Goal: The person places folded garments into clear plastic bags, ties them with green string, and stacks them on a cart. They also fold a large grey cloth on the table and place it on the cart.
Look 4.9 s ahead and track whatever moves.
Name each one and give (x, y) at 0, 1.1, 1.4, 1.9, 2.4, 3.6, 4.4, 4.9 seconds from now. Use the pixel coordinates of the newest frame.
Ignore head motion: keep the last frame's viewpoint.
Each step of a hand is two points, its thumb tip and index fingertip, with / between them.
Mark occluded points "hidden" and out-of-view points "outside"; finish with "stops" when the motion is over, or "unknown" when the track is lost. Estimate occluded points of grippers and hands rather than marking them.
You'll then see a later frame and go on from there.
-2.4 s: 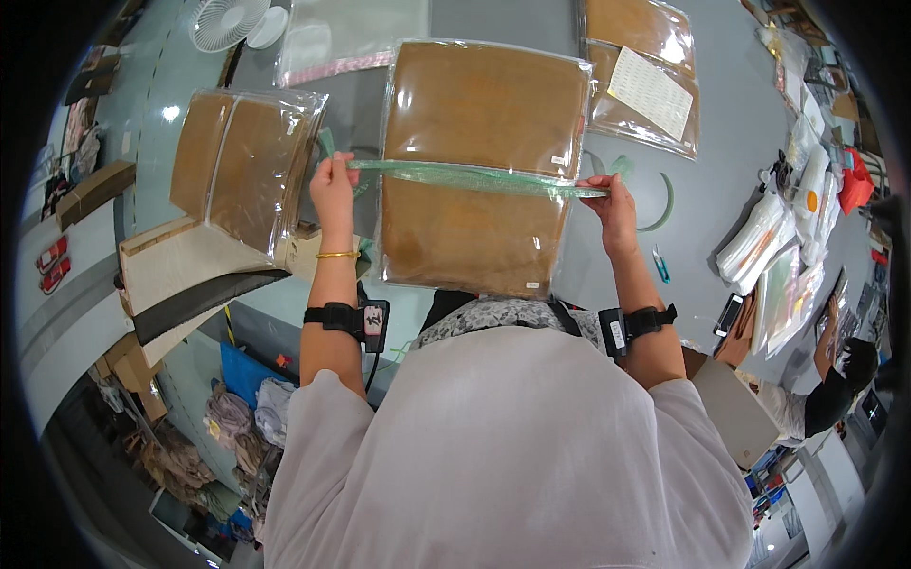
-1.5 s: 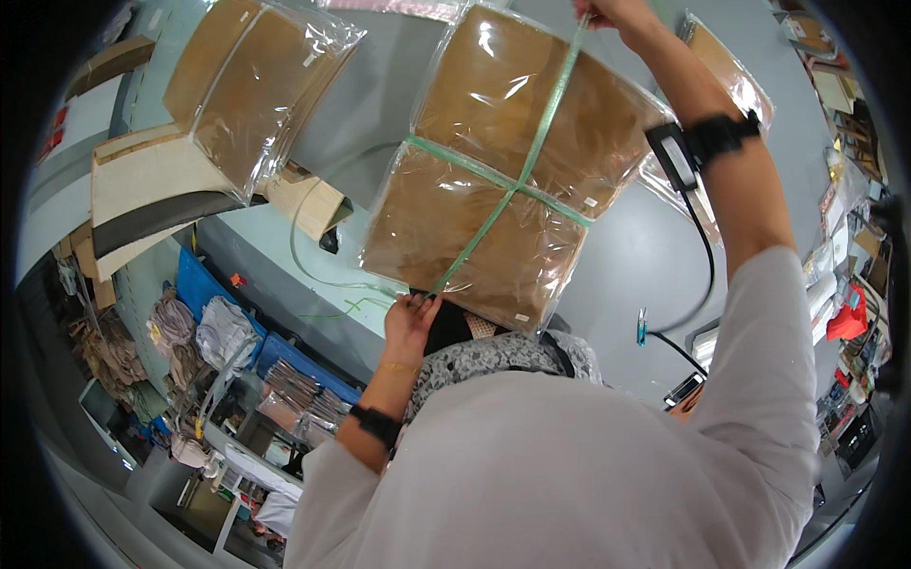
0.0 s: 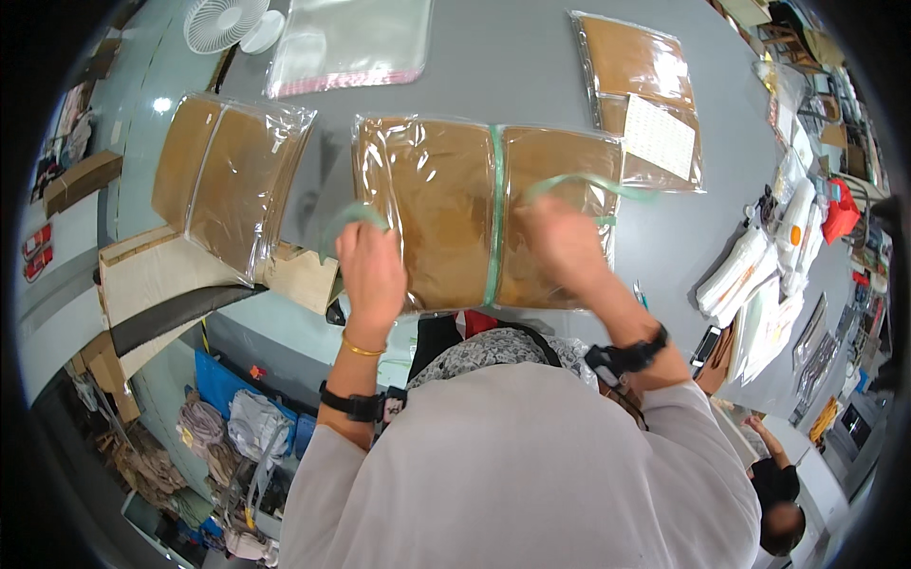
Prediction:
green tying string: (498, 211) (493, 185) (499, 184) (501, 212) (502, 208) (510, 221) (478, 200) (477, 206)
left hand: (386, 238)/(383, 238) (472, 168)/(470, 164) (484, 185)/(477, 167) (503, 205)/(503, 205) (486, 175)/(486, 202) (487, 203)/(485, 207) (444, 213)/(465, 190) (468, 204)/(489, 187)
right hand: (541, 226)/(542, 214) (494, 185)/(487, 185) (518, 207)/(527, 198) (564, 198)/(548, 212) (514, 237)/(528, 232) (585, 275)/(585, 289) (488, 203)/(475, 211) (495, 214)/(491, 206)

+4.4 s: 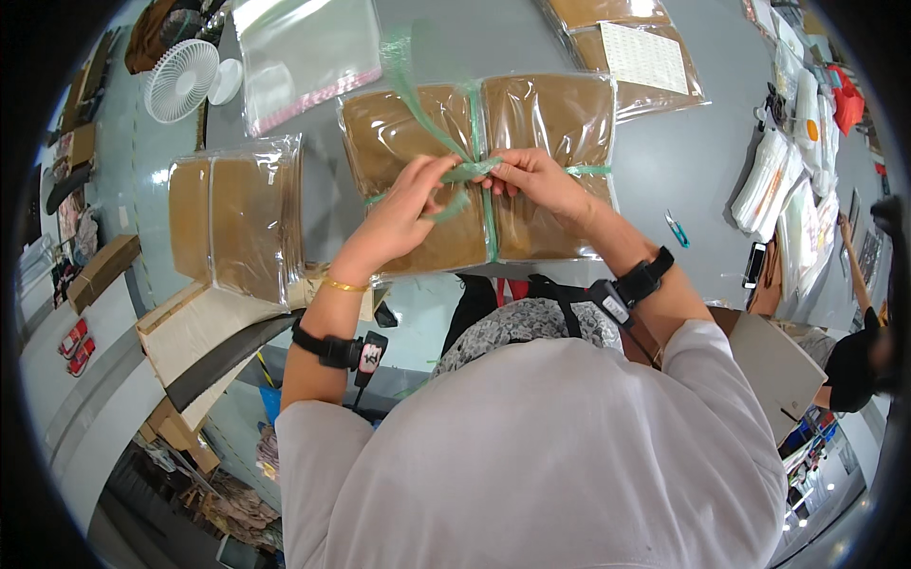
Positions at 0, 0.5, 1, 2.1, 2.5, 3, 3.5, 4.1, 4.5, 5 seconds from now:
stack of bagged brown garments: (481, 171) (481, 171) (481, 171) (480, 235) (371, 406) (399, 480) (406, 507) (426, 529) (444, 515) (456, 484)
green tying string: (477, 169) (473, 175) (479, 177) (478, 265) (369, 438) (397, 498) (404, 520) (420, 543) (446, 527) (451, 490)
left hand: (446, 191)/(460, 163) (469, 175)/(484, 154) (458, 161)/(469, 154) (387, 302)/(382, 271) (371, 467)/(376, 442) (428, 507)/(436, 491) (438, 527)/(449, 520) (443, 552)/(437, 561) (456, 529)/(451, 536) (459, 475)/(456, 481)
right hand: (489, 169)/(478, 181) (499, 178)/(492, 172) (513, 170)/(505, 166) (590, 118)/(586, 101) (325, 336)/(329, 310) (338, 462)/(349, 454) (355, 494)/(366, 488) (375, 514)/(385, 506) (396, 509)/(404, 500) (427, 496)/(432, 486)

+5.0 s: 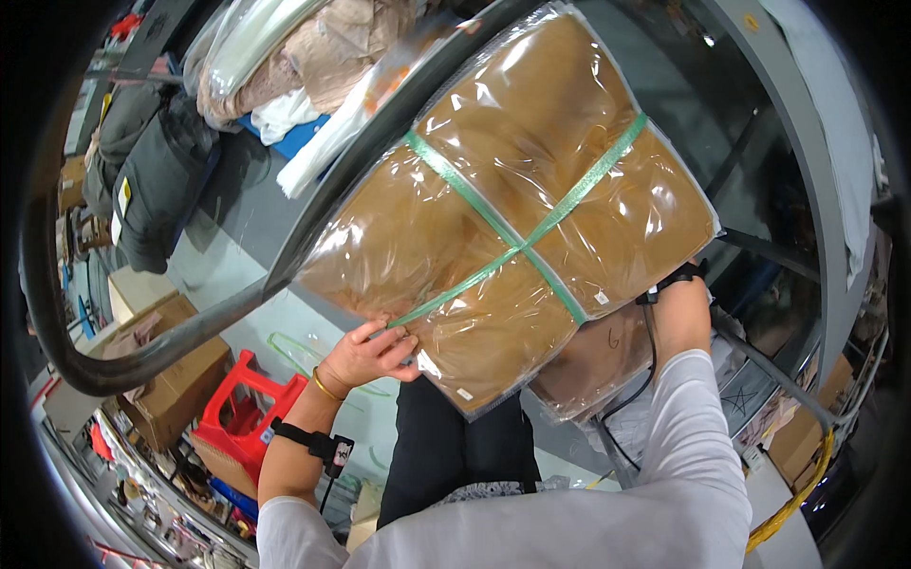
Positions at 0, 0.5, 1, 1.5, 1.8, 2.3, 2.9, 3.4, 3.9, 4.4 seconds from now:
stack of bagged brown garments: (510, 220) (515, 224) (490, 219) (490, 219) hidden hidden hidden hidden hidden hidden
green tying string: (522, 246) (544, 214) (535, 184) hidden hidden hidden hidden hidden hidden hidden
stack of bagged brown garments: outside outside outside outside outside outside outside outside outside (254, 556)
left hand: (407, 349)/(415, 356) (391, 274)/(380, 268) (367, 548)/(373, 543) (401, 552)/(409, 542) outside outside outside outside outside outside/(284, 559)
right hand: (672, 170)/(642, 165) (606, 113)/(615, 89) (526, 267)/(529, 256) (310, 491)/(300, 470) (287, 558)/(281, 548) outside outside outside (225, 563)/(233, 554) (214, 534)/(217, 521)

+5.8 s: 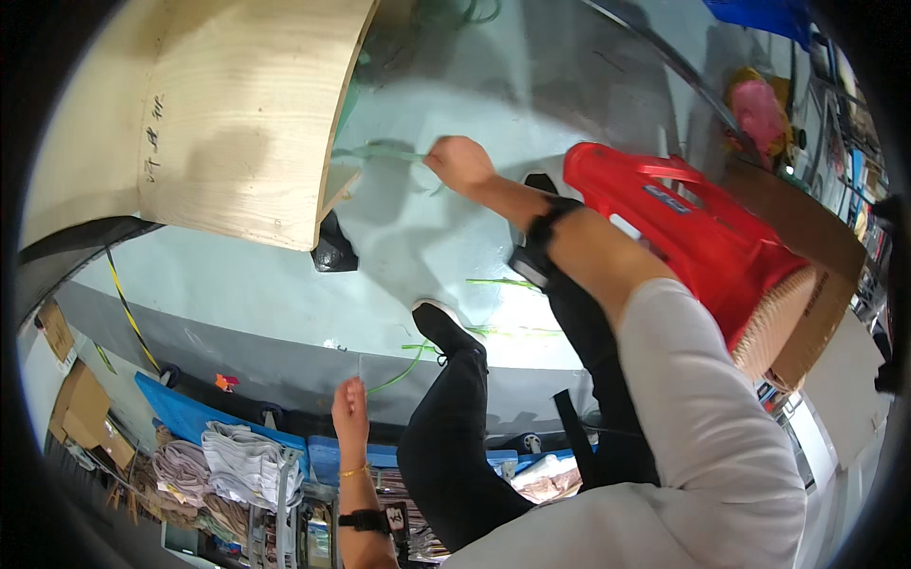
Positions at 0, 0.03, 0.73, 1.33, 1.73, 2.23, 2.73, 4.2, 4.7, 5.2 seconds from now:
green tying string: (399, 154) (411, 153) (436, 167) (413, 110) (840, 335) (887, 266) hidden hidden hidden hidden
left hand: (361, 389)/(359, 382) (362, 380)/(358, 370) (429, 303)/(432, 282) (428, 293)/(410, 241) (815, 435)/(757, 402) unknown
right hand: (427, 162)/(437, 165) (439, 175)/(449, 177) (412, 114)/(409, 112) (408, 156)/(421, 160) (846, 334)/(839, 327) (881, 242)/(879, 238) unknown

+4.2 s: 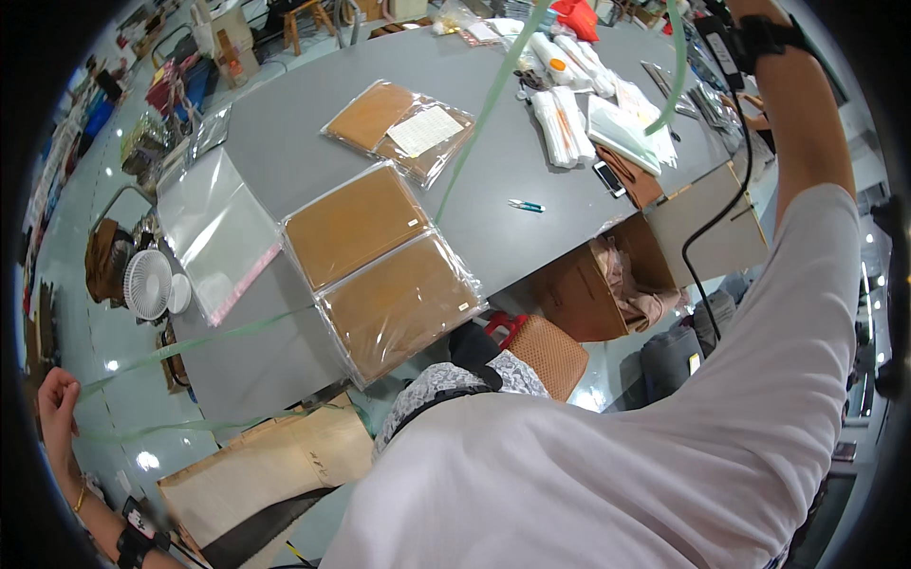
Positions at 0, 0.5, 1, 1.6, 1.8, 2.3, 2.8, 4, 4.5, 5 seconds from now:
green tying string: (453, 185) (351, 267) (257, 362) (199, 481) (194, 472) (234, 430) (202, 325) (294, 299) (449, 198) (247, 256)
teal thread snips: (527, 206) (520, 203) (513, 200) (196, 485) (184, 490) (283, 357) (306, 275) (516, 243) (514, 232) (514, 232)

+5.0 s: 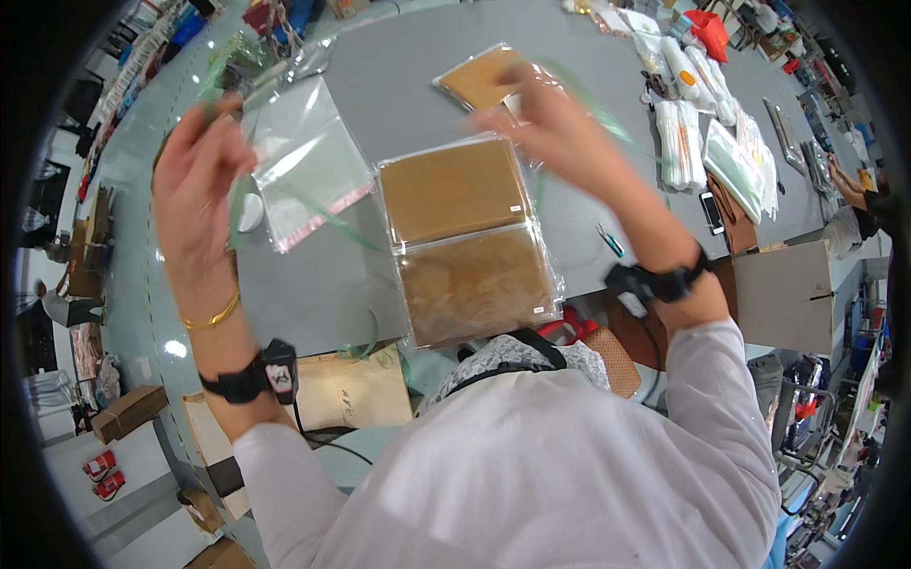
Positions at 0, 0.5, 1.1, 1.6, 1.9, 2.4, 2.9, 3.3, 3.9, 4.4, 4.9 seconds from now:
stack of bagged brown garments: (465, 239) (465, 239) (465, 239) (465, 239) (465, 239) (465, 239) (465, 239) (465, 239) (465, 239) (481, 258) (465, 263)
green tying string: (335, 220) (438, 219) (455, 238) (464, 253) (467, 250) (470, 251) (461, 242) (471, 253) (464, 233) (501, 257) (449, 278)
left hand: (224, 125)/(242, 108) (344, 204)/(405, 219) (224, 280)/(255, 287) (367, 261)/(385, 274) (346, 278)/(354, 281) (337, 287)/(342, 289) (355, 271)/(368, 273) (356, 269)/(365, 272) (394, 396)/(402, 405) (488, 351)/(491, 343) (375, 370)/(384, 360)
right hand: (496, 129)/(505, 93) (381, 264)/(398, 250) (617, 186)/(611, 199) (548, 209)/(541, 217) (577, 207)/(573, 216) (574, 182)/(574, 194) (534, 149)/(533, 164) (550, 192)/(550, 206) (500, 94)/(512, 105) (426, 161)/(435, 167) (477, 139)/(481, 151)

